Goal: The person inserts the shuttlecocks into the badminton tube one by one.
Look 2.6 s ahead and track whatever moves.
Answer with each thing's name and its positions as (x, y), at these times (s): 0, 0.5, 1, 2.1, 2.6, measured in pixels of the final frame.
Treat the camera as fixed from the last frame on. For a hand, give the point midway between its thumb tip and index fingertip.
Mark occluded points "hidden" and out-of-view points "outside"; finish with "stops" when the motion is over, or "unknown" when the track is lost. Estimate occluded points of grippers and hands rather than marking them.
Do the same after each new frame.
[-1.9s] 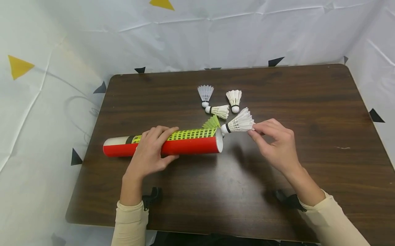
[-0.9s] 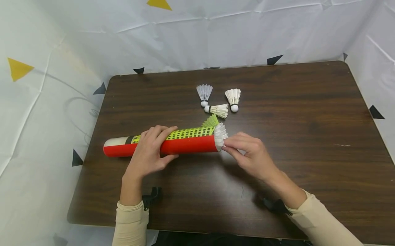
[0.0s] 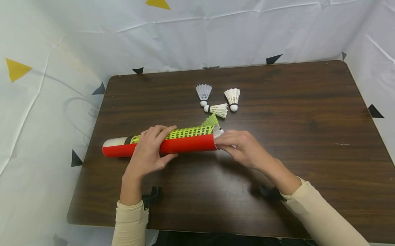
right hand: (218, 147) (219, 151) (218, 153) (240, 99) (238, 92)

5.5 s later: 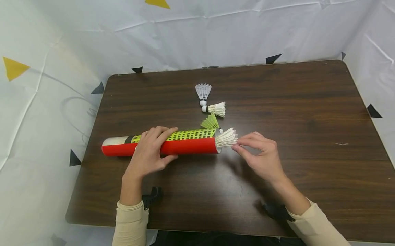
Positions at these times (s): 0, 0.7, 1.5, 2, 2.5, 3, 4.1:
right hand: (234, 146) (222, 148) (218, 150) (219, 148) (218, 146) (230, 117) (223, 113)

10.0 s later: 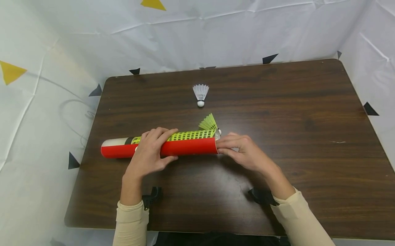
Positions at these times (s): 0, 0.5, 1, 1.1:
right hand: (218, 149) (226, 140) (219, 120) (216, 118)

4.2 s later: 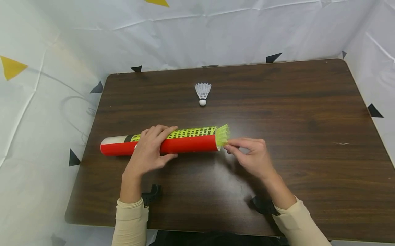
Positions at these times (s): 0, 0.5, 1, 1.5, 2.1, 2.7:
right hand: (226, 146) (220, 145) (216, 145) (217, 148) (218, 151) (228, 131)

